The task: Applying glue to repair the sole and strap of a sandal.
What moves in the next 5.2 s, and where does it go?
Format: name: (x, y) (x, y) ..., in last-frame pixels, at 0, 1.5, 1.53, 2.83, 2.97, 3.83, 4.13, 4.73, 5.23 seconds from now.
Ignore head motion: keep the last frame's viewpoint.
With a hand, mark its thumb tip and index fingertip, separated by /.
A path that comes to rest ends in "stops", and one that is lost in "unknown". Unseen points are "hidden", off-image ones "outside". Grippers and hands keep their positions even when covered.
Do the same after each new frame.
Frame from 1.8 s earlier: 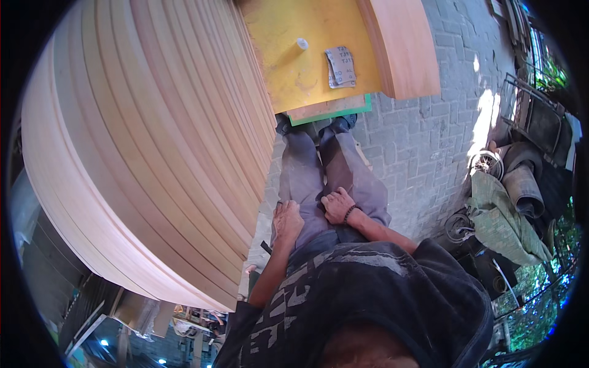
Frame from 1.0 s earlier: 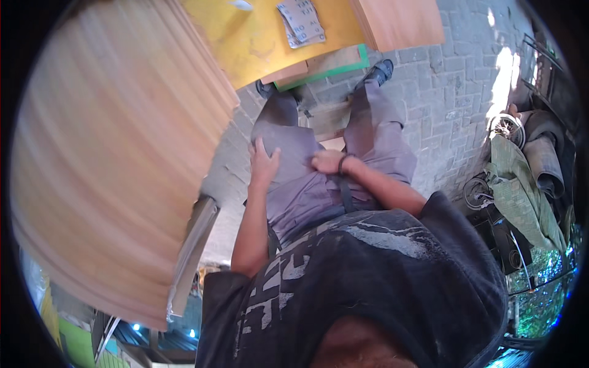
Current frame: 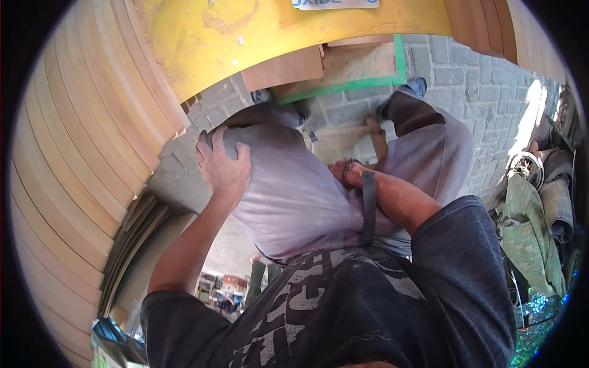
black two-strap sandal: (413, 88) hidden hidden (339, 64) (332, 65) (308, 71) (302, 71) (305, 94) (308, 81)
left hand: (237, 146)/(223, 127) (302, 174)/(296, 172) (303, 175)/(297, 173) (327, 115)/(331, 110) (323, 106)/(330, 101) (308, 113)/(311, 104) (299, 114)/(304, 101) (288, 120)/(302, 105) (278, 97)/(302, 75)
right hand: (339, 178)/(340, 170) (428, 138)/(432, 122) (434, 139)/(438, 123) (456, 287)/(416, 278) (459, 289)/(417, 280) (448, 303)/(412, 293) stops

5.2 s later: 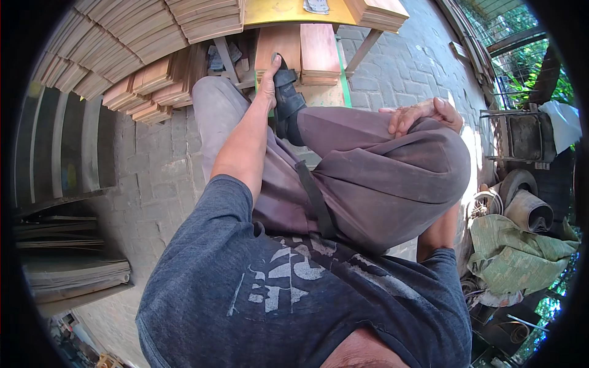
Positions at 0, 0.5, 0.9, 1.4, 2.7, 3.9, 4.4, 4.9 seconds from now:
black two-strap sandal: (286, 95) (252, 50) (265, 74) (284, 74) (377, 42) (369, 65) (360, 69) (361, 71)
left hand: (279, 56)/(289, 67) (227, 27)/(256, 22) (202, 52)/(259, 36) (227, 47)/(280, 41) (380, 32)/(373, 22) (376, 46)/(383, 57) (376, 49)/(379, 57) (376, 57)/(376, 55)
right hand: (437, 98)/(406, 127) (437, 97)/(409, 120) (441, 91)/(414, 100) (440, 101)/(433, 93) (395, 48)/(415, 28) (392, 60)/(401, 38) (396, 55)/(401, 43) (392, 64)/(396, 44)

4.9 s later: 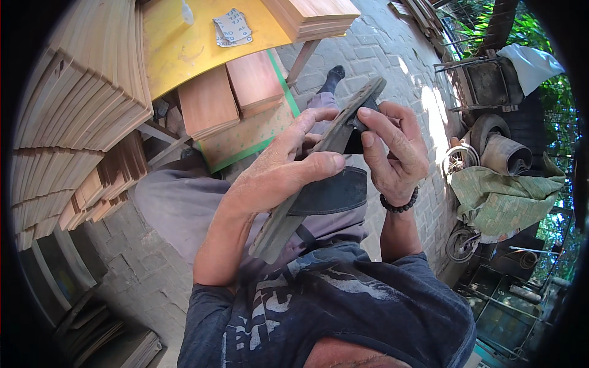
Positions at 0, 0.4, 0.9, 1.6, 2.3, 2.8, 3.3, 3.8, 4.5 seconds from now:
black two-strap sandal: (322, 167) (321, 162) (314, 159) (313, 163) (312, 165) (317, 160) (316, 165) (310, 157) (306, 115)
left hand: (343, 159)/(334, 117) (340, 162)/(330, 112) (331, 141)/(320, 103) (328, 124)/(335, 104) (324, 128)/(330, 118) (320, 125)/(326, 117) (324, 131)/(327, 120) (319, 127)/(315, 110) (327, 136)/(266, 74)
right hand: (361, 135)/(366, 111) (355, 138)/(360, 112) (348, 131)/(348, 109) (354, 128)/(350, 110) (353, 131)/(345, 115) (355, 133)/(362, 112) (353, 144)/(343, 120) (337, 133)/(329, 112) (342, 116)/(348, 84)

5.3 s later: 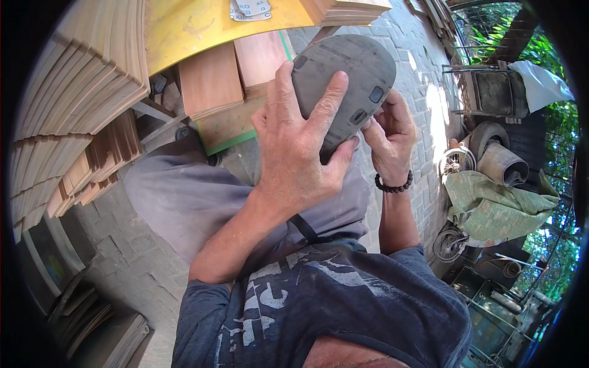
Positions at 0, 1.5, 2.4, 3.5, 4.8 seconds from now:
black two-strap sandal: (337, 106) (240, 72) (239, 87) (244, 109) (242, 116)
small white glue bottle: outside outside (323, 18) (299, 87) (305, 89)
left hand: (346, 149)/(342, 76) (256, 109)/(209, 62) (268, 109)/(212, 63) (281, 115)/(236, 65) (281, 117)/(238, 67)
right hand: (359, 121)/(374, 81) outside (348, 30)/(340, 5) (330, 94)/(322, 75) (332, 97)/(327, 79)

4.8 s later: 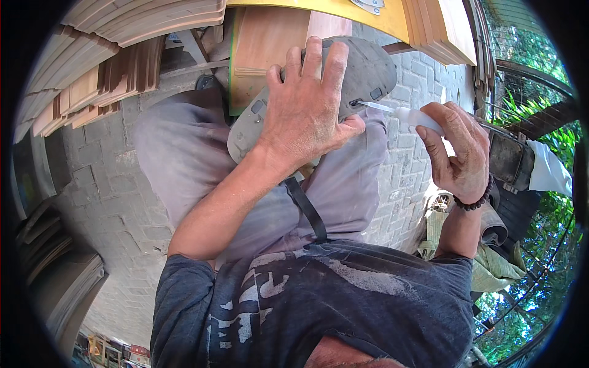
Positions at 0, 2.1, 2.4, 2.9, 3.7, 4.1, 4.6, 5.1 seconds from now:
black two-strap sandal: (318, 99) (312, 103) (311, 104) (311, 104) (332, 114) (333, 112) (344, 124) (355, 129)
small white glue bottle: (416, 118) (401, 107) (395, 108) (395, 108) (449, 113) (426, 106) (401, 53) (407, 52)
left hand: (353, 117)/(344, 49) (351, 121)/(350, 57) (350, 120)/(348, 56) (350, 120)/(348, 58) (349, 88)/(325, 57) (321, 67)/(347, 79) (362, 80)/(367, 79) (374, 131)/(363, 74)
right hand: (422, 130)/(428, 114) (417, 117)/(418, 99) (414, 119)/(415, 100) (413, 118)/(414, 100) (444, 122)/(451, 106) (422, 117)/(423, 99) (398, 68)/(398, 53) (403, 64)/(406, 50)

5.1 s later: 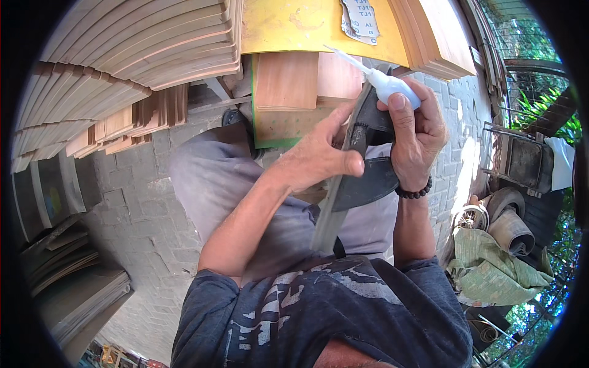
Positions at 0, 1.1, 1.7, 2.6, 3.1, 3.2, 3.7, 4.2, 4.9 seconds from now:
black two-strap sandal: (359, 158) (337, 136) (323, 131) (310, 137) stops
small white glue bottle: (388, 87) (425, 123) (387, 180) (361, 191) (357, 186) (357, 186) (359, 187) (362, 187) (354, 176)
left hand: (370, 160)/(366, 105) (296, 77)/(349, 92) (258, 88)/(314, 90) (266, 103)/(304, 104) (266, 103)/(305, 102) (265, 103)/(305, 102) (262, 104)/(304, 102) (272, 104)/(304, 103) (279, 102)/(319, 104)
right hand: (395, 94)/(398, 80) (436, 138)/(435, 113) (388, 191)/(404, 174) (361, 201)/(374, 182) (357, 196)/(368, 179) (357, 195)/(369, 179) unknown

